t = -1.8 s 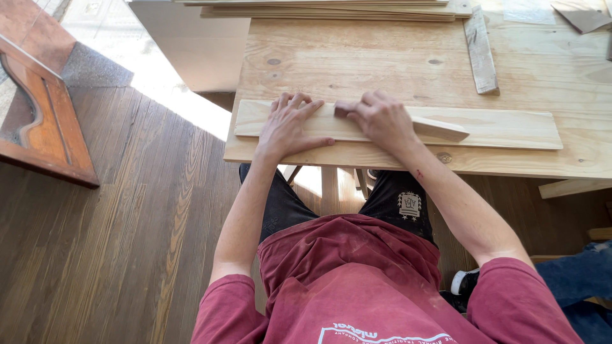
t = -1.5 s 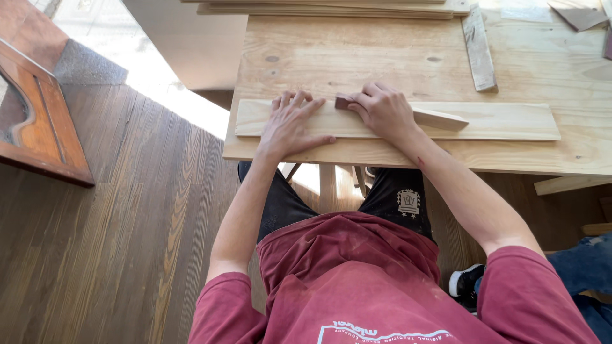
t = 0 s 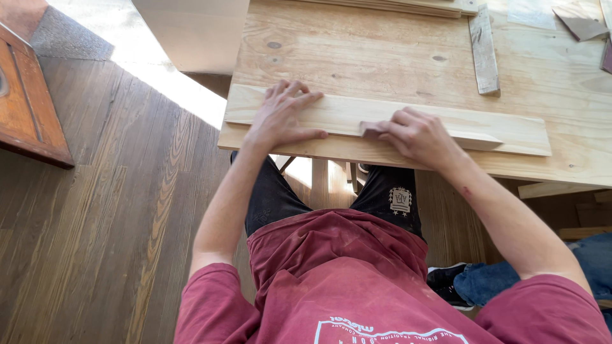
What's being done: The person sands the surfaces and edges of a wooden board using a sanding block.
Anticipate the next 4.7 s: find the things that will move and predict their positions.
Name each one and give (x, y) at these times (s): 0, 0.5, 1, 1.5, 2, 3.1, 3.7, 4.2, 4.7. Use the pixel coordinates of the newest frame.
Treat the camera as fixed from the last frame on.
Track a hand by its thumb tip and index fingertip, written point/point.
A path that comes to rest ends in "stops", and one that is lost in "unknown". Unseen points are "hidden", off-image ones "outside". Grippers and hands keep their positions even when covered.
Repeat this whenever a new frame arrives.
pale wooden board: (387, 120) (362, 115) (363, 114) (364, 113) (366, 118) (362, 115) (365, 114) stops
wooden sanding stick with maroon sandpaper: (430, 137) (424, 137) (403, 111) (389, 118) (386, 127) (424, 127) (422, 132) (411, 114) (384, 111)
left hand: (327, 138)/(321, 99) (336, 136)/(324, 89) (339, 136)/(323, 90) (330, 133)/(315, 85) (320, 135)/(306, 91) stops
right hand: (381, 133)/(385, 130) (372, 128)/(375, 124) (350, 98)/(357, 95) (337, 107)/(344, 105) (334, 111)/(339, 107) (368, 118)/(373, 116) (369, 126)/(374, 124) (358, 99)/(364, 95) (330, 104)/(335, 101)

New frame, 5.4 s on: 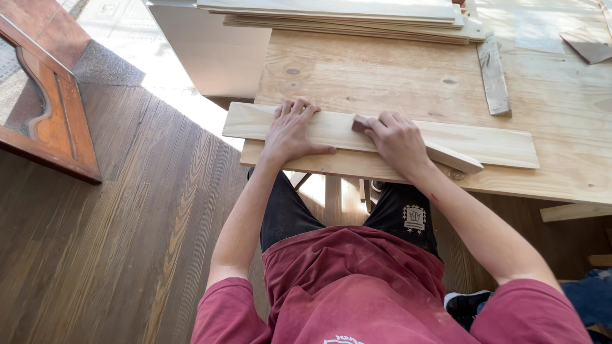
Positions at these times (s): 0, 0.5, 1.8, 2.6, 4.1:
pale wooden board: (381, 135) (381, 136) (379, 135) (354, 131) (354, 94)
wooden sanding stick with maroon sandpaper: (417, 146) (460, 156) (484, 155) (444, 153) (461, 169)
left hand: (335, 154)/(319, 111) (340, 155)/(324, 114) (324, 154)/(309, 113) (356, 153)/(345, 112) (353, 126)/(353, 76)
right hand: (365, 130)/(370, 127) (408, 139)/(410, 135) (432, 131)/(434, 124) (390, 144)/(390, 138) (408, 163)/(408, 156)

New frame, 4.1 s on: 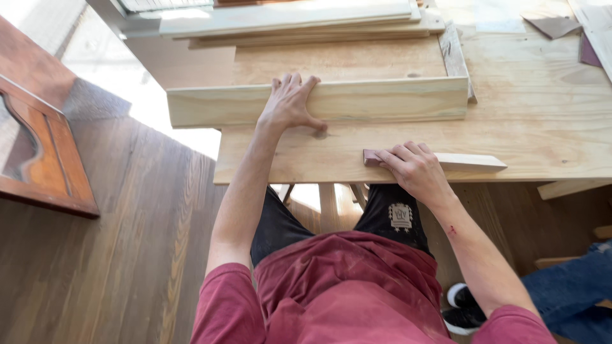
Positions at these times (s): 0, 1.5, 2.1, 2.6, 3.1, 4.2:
pale wooden board: (320, 101) (298, 12) (291, 22) stops
wooden sanding stick with maroon sandpaper: (433, 161) (439, 143) stops
pale wooden board with a knot: (597, 33) (597, 33) (597, 33) outside outside (274, 149)
left hand: (324, 132)/(317, 83) (307, 26)/outside unknown

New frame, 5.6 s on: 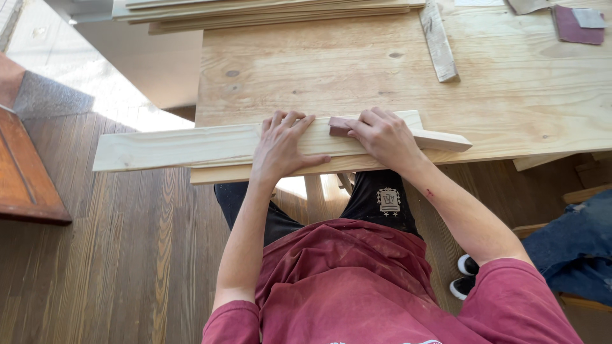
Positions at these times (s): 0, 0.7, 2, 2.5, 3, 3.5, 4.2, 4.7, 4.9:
wooden sanding stick with maroon sandpaper: (400, 135) (394, 133) (446, 140) (438, 165) (378, 179) (366, 178) (362, 176) (351, 200) (356, 185)
pale wooden board with a knot: (258, 142) (262, 143) (258, 143) (260, 147) (231, 147) (218, 153) (218, 149) (227, 151) (227, 149)
left hand: (329, 162)/(315, 119) (329, 162)/(315, 119) (328, 163)/(316, 121) (364, 166)/(355, 113) (313, 174)/(309, 117) (342, 186)/(351, 124) (338, 185)/(349, 123) (338, 184)/(347, 116) (341, 188)/(351, 121)
right hand: (348, 130)/(350, 125) (344, 128)/(351, 128) (401, 125)/(405, 125) (434, 134)/(431, 136) (392, 135)/(386, 131) (369, 141)/(366, 132) (366, 143)/(364, 137) (374, 163)/(364, 167) (379, 146)/(369, 154)

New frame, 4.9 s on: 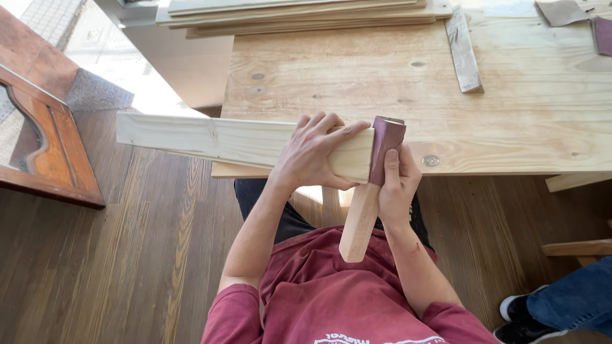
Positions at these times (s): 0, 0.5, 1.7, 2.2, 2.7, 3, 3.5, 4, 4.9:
wooden sanding stick with maroon sandpaper: (370, 189) (375, 201) (391, 194) (393, 189) (396, 178) (402, 170) (396, 172) (414, 155) (422, 140)
pale wooden board with a knot: (245, 142) (238, 144) (247, 144) (246, 148) (243, 149) (242, 149) (244, 149) (245, 147) (263, 151)
left hand: (353, 189)/(367, 123) (353, 187)/(363, 124) (368, 186)/(380, 126) (368, 191)/(382, 131) (361, 193)/(374, 133) (364, 192)/(370, 134) (359, 193)/(364, 138) (368, 187)/(372, 129) (429, 263)/(444, 266)
right hand: (394, 150)/(383, 158) (375, 165)/(375, 166) (401, 152)/(400, 162) (401, 147)/(398, 152) (382, 153)/(387, 136) (385, 152)/(387, 135) (378, 154)/(379, 134) (399, 139)/(404, 118) (379, 135)/(365, 123)

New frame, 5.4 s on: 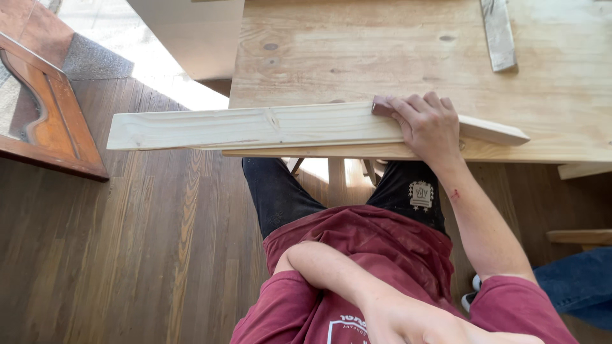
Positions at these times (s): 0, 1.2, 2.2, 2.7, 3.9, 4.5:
wooden sanding stick with maroon sandpaper: (450, 122) (449, 125) (451, 116) (449, 119) (476, 131) (472, 125)
pale wooden board with a knot: (277, 126) (274, 125) (273, 122) (272, 121) (283, 122) (319, 115)
left hand: (446, 242)/(474, 250) (440, 249)/(494, 285) (351, 148)/(335, 103) (350, 148)/(333, 103) (352, 150)/(340, 105) (361, 144)/(351, 98)
right hand: (392, 111)/(392, 103) (396, 112)/(391, 98) (394, 103)/(393, 96) (392, 107)/(388, 98) (418, 123)/(416, 116) (410, 114)/(411, 105)

